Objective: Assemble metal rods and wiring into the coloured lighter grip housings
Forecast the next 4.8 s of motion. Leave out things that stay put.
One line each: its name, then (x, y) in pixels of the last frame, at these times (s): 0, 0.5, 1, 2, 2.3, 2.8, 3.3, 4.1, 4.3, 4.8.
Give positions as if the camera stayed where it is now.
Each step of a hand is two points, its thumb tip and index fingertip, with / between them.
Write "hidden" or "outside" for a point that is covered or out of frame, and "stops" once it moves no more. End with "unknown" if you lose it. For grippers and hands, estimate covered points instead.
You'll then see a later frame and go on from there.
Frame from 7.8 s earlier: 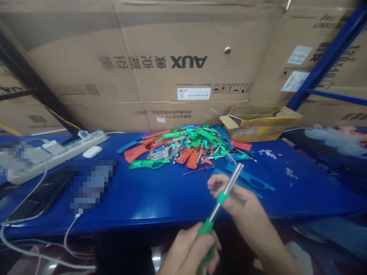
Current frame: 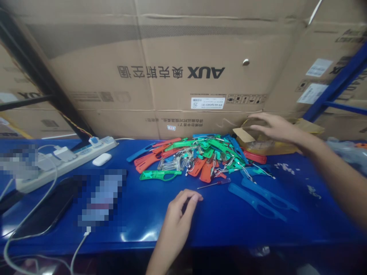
blue grip housing half: hidden hidden hidden hidden hidden hidden hidden (214, 115) (204, 142) (204, 183)
small green trigger piece: hidden hidden hidden hidden hidden (193, 188) (186, 181) stops
left hand: (198, 196)/(204, 203) (201, 199)/(206, 207) (193, 195)/(197, 195) (154, 185)/(159, 178) (164, 186)/(167, 181) (193, 191)/(198, 188) (186, 137)/(185, 140) (176, 137)/(178, 139) (177, 138)/(178, 134) (178, 140)/(177, 132)

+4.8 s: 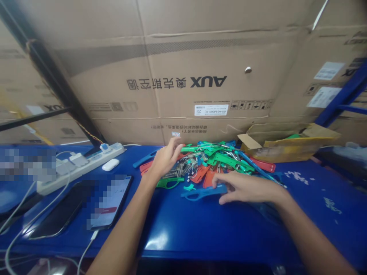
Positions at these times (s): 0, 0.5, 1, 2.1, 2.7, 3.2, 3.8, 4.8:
blue grip housing half: (205, 192) (207, 209) stops
metal rod with green collar and wiring: hidden hidden hidden (224, 145) (208, 149) (201, 155) (187, 195) (191, 200)
left hand: (182, 146)/(181, 138) (187, 153)/(190, 151) (195, 160)/(202, 158) (185, 146)/(188, 133) (204, 160)/(219, 152) (200, 157)/(205, 153) (187, 197)/(190, 184) (185, 208)/(193, 196)
right hand: (219, 204)/(217, 193) (224, 202)/(222, 199) (220, 163)/(226, 174) (221, 152)/(225, 162) (212, 165)/(212, 173) (215, 167)/(210, 172) (198, 201)/(193, 196) (221, 208)/(219, 208)

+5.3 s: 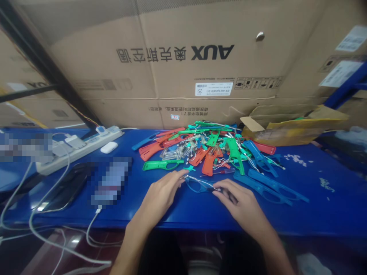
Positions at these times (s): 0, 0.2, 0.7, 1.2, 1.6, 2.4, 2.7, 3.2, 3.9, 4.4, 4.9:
metal rod with green collar and wiring: (187, 177) (184, 178) (185, 180) (185, 182) (187, 184) (188, 185) (188, 185) (183, 186) (151, 192) stops
left hand: (182, 182)/(188, 171) (183, 181)/(186, 178) (184, 183)/(186, 182) (182, 183)/(186, 182) (185, 185)/(190, 184) (185, 187)/(190, 185) (185, 187)/(190, 185) (188, 189)/(189, 186) (193, 187)/(192, 189) stops

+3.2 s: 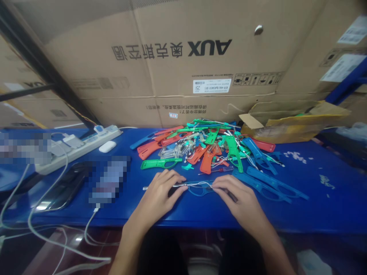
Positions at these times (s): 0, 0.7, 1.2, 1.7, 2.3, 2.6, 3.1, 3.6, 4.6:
blue grip housing half: (201, 188) (201, 188) (201, 188) (201, 188) (201, 188) (201, 188) (201, 188) (201, 188) (199, 181)
metal rod with green collar and wiring: (181, 185) (148, 191) (147, 192) (147, 193) (146, 194) (146, 194) (146, 193) (143, 192) (150, 194)
left hand: (186, 187)/(187, 184) (191, 185)/(190, 187) (189, 185)/(189, 187) (190, 187)/(190, 188) (190, 186)/(190, 187) (189, 187)/(190, 188) (189, 187)/(190, 188) (187, 186)/(188, 187) (198, 187)/(198, 188)
right hand: (217, 188)/(212, 190) (214, 190)/(211, 194) (214, 191)/(207, 193) (214, 188)/(207, 192) (216, 191)/(203, 192) (216, 191)/(205, 192) (216, 191)/(204, 190) (212, 199)/(199, 187) (210, 201)/(203, 182)

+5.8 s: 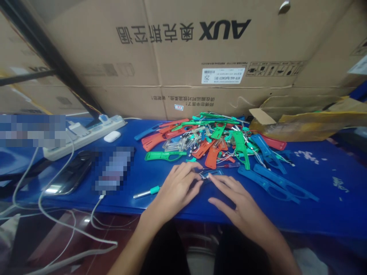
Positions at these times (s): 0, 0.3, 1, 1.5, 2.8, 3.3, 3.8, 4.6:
left hand: (201, 183)/(201, 184) (201, 183)/(204, 184) (203, 189)/(204, 184) (202, 188)/(205, 185) (202, 187)/(205, 185) (201, 189)/(203, 188) (202, 191)/(204, 190) (201, 186)/(203, 182)
right hand: (212, 198)/(206, 178) (211, 181)/(204, 175) (207, 185)/(205, 183) (208, 184)/(206, 186) (206, 184)/(206, 186) (207, 184)/(205, 186) (207, 184)/(205, 188) (207, 183)/(206, 179)

